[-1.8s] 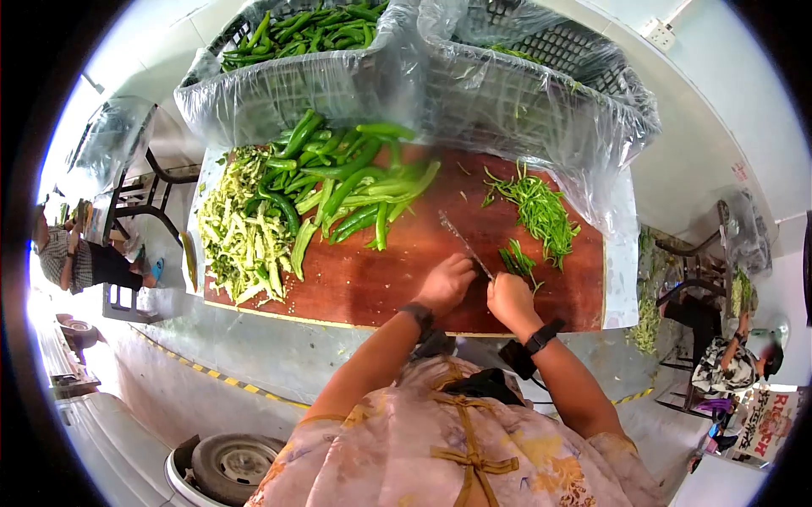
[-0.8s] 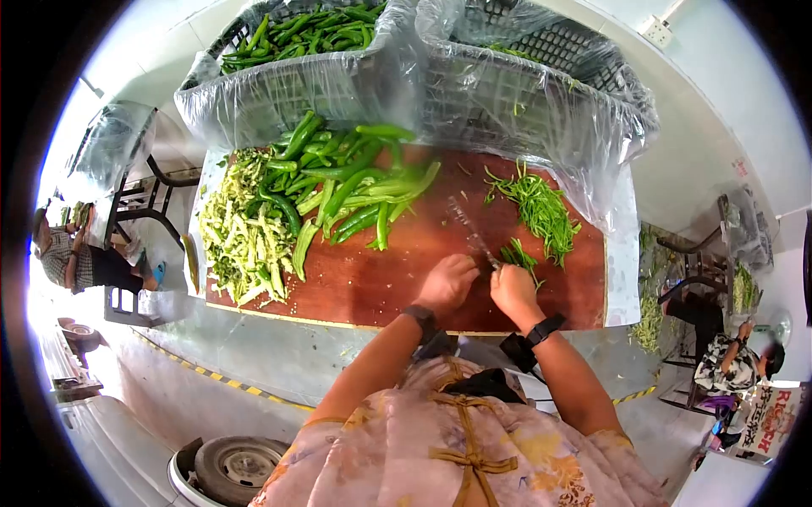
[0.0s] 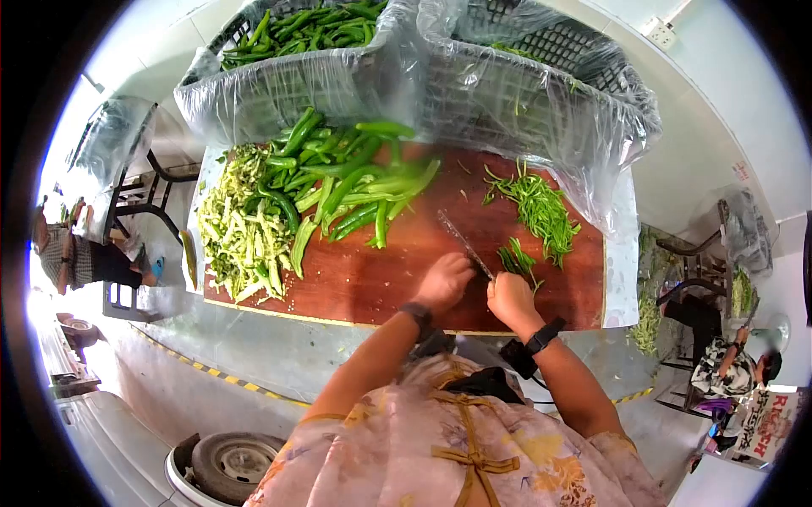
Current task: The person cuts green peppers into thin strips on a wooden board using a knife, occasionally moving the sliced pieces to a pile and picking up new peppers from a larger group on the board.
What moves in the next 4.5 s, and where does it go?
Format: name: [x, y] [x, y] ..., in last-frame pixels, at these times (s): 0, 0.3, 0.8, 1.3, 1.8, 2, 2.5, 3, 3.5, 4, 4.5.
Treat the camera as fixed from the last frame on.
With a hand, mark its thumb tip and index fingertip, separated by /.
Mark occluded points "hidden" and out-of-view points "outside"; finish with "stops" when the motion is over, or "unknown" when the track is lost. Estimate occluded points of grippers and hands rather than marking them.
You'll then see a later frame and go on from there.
steel cleaver knife: [467, 246] [485, 242] [474, 261] [474, 244] [472, 258] [467, 248] [473, 261] [469, 238] [471, 258] [479, 239] [468, 257]
right hand: [490, 283]/[499, 290] [501, 281]/[508, 286] [499, 300]/[506, 306] [489, 275]/[497, 281] [495, 297]/[503, 303] [486, 284]/[494, 290] [495, 299]/[504, 305] [483, 272]/[492, 280] [491, 299]/[500, 304] [492, 282]/[500, 288] [485, 294]/[496, 301]

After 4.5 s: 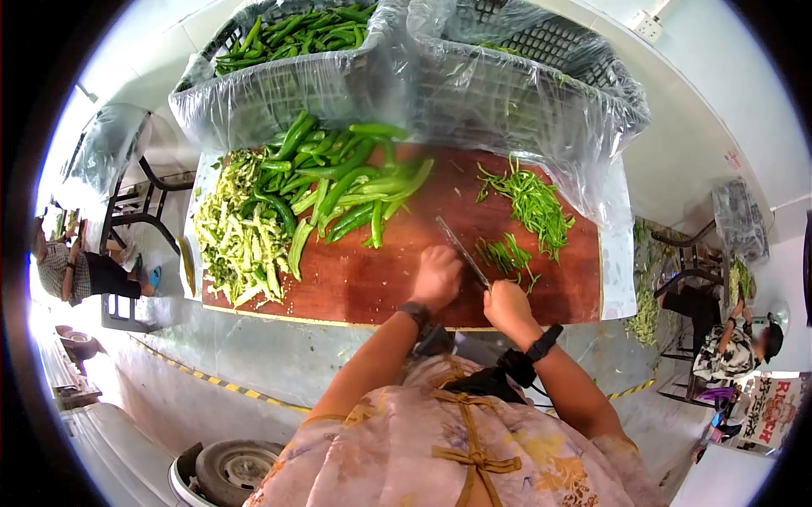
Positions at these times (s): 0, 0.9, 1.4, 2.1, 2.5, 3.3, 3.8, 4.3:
steel cleaver knife: [464, 253] [463, 255] [490, 257] [526, 249] [544, 248] [516, 257] stops
small bunch of thin green pepper strips: [506, 256] [506, 256] [514, 259] [536, 229] hidden hidden hidden hidden
left hand: [458, 270]/[457, 268] [444, 271]/[447, 265] [462, 278]/[471, 266] [430, 262]/[432, 252] [429, 263]/[432, 253] [395, 243]/[398, 228] [468, 276]/[472, 266] [468, 277]/[470, 275]
right hand: [483, 290]/[493, 296] [481, 292]/[491, 300] [508, 293]/[515, 299] [547, 273]/[550, 270] [548, 266]/[556, 269] [530, 290]/[538, 291] stops

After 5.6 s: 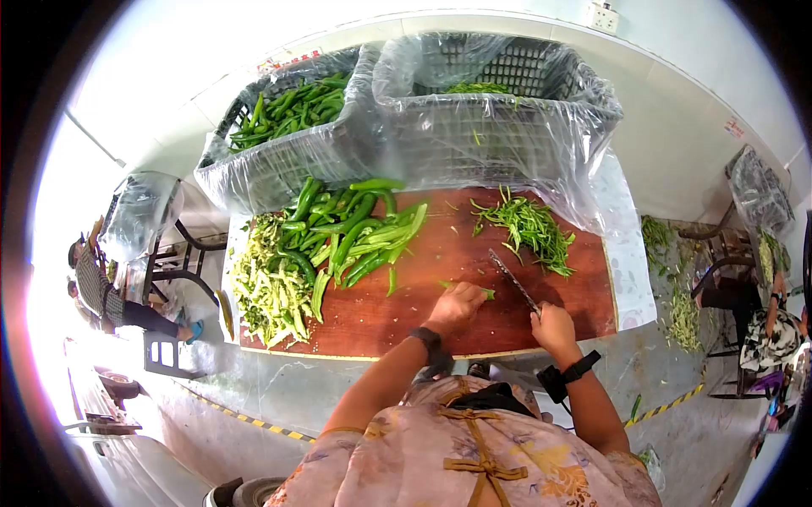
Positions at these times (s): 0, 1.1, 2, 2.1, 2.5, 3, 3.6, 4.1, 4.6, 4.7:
steel cleaver knife: [514, 280] [500, 287] [490, 294] [489, 293] [496, 283] [480, 283] [488, 292] stops
right hand: [533, 311]/[540, 310] [514, 302]/[521, 302] [516, 317]/[522, 319] [515, 316]/[521, 317] [511, 299]/[517, 300] [503, 301]/[509, 302] [505, 313]/[513, 314] [509, 316]/[517, 318] [507, 309]/[514, 311] [507, 316]/[514, 317]

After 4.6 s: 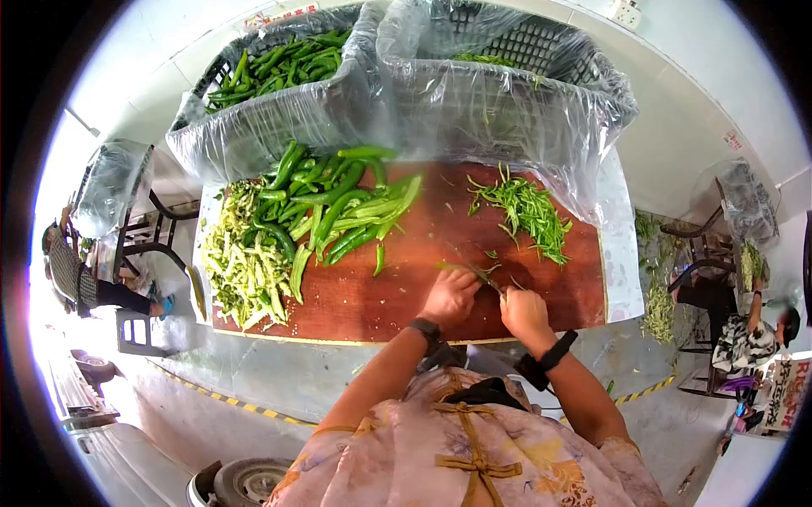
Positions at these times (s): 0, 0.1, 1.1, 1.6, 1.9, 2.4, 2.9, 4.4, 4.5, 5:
steel cleaver knife: [480, 273] [480, 278] [481, 282] [480, 257] [477, 279] [472, 269] [456, 254] [474, 266] [471, 276] [465, 252]
right hand: [502, 295]/[509, 298] [502, 303]/[508, 305] [507, 309]/[511, 307] [504, 283]/[511, 286] [504, 304]/[510, 306] [499, 293]/[506, 296] [480, 276]/[486, 280] [494, 290]/[502, 292] [498, 303]/[505, 304] [487, 277]/[495, 281]

